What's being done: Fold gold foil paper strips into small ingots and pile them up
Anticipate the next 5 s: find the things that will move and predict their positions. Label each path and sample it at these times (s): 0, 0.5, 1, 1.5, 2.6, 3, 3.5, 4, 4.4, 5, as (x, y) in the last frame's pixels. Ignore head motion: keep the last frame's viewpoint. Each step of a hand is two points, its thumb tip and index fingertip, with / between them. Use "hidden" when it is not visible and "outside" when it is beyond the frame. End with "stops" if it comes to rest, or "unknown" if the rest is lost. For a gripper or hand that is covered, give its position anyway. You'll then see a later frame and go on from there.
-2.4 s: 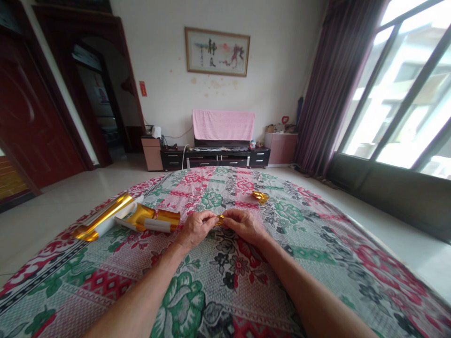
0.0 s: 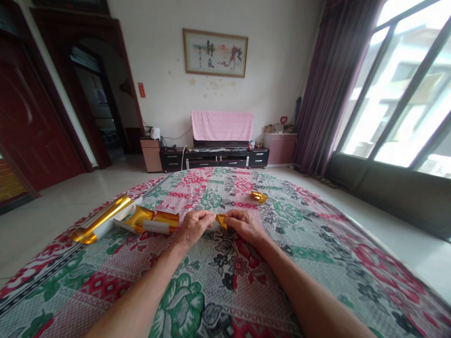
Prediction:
small folded gold foil paper: (221, 221) (219, 212) (220, 213) (220, 220) (219, 226) (220, 218) (220, 221) (221, 225) stops
left hand: (214, 215)/(215, 224) (218, 217)/(218, 221) (220, 220)/(220, 220) (215, 218)/(217, 219) (217, 220)/(221, 222) (217, 219)/(219, 221) (217, 219)/(218, 222) (218, 221)/(219, 224) stops
right hand: (225, 219)/(226, 225) (222, 215)/(221, 222) (224, 212)/(222, 218) (222, 215)/(219, 217) (223, 215)/(223, 225) (220, 216)/(218, 217) (220, 216)/(218, 221) (221, 215)/(220, 220) stops

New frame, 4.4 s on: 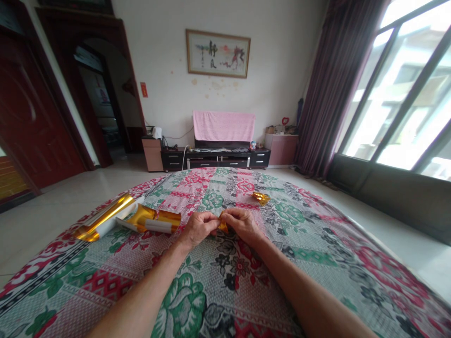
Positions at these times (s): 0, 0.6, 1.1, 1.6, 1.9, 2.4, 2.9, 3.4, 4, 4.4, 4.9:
small folded gold foil paper: (223, 225) (223, 227) (216, 212) (215, 221) (216, 224) (215, 224) (215, 223) (217, 211) (218, 211) (218, 212) (218, 217)
left hand: (220, 222)/(221, 225) (220, 223)/(221, 227) (214, 213)/(214, 215) (214, 213)/(217, 210) (216, 215)/(217, 221) (217, 214)/(214, 222) (216, 213)/(213, 219) (209, 204)/(213, 211) (213, 211)/(210, 208) (214, 212)/(212, 210) (216, 216)/(217, 216)
right hand: (224, 215)/(224, 223) (224, 213)/(224, 221) (220, 217)/(222, 227) (221, 223)/(224, 232) (222, 224)/(225, 232) (222, 223)/(223, 228) (222, 218)/(226, 230) (225, 214)/(223, 218) (222, 218)/(222, 208) (223, 216)/(223, 219) (221, 218)/(221, 222)

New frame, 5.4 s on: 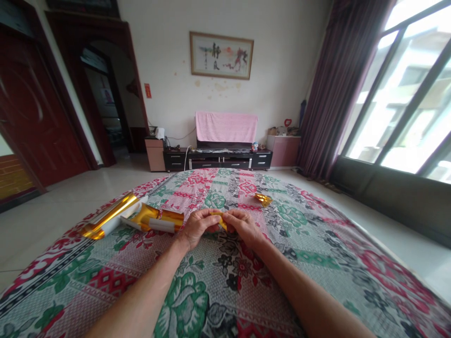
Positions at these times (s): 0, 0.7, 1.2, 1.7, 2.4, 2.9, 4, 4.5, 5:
small folded gold foil paper: (221, 221) (221, 215) (224, 215) (217, 211) (219, 217) (221, 219) stops
left hand: (220, 217)/(222, 214) (221, 217)/(224, 210) (224, 216)/(226, 208) (218, 215)/(221, 204) (216, 218)/(219, 214) (219, 219)/(221, 217) (219, 220)/(224, 214) stops
right hand: (224, 214)/(223, 223) (224, 213)/(220, 215) (226, 212)/(223, 215) (225, 212)/(222, 219) (223, 212)/(221, 217) (225, 219)/(221, 217) (229, 221)/(221, 213) stops

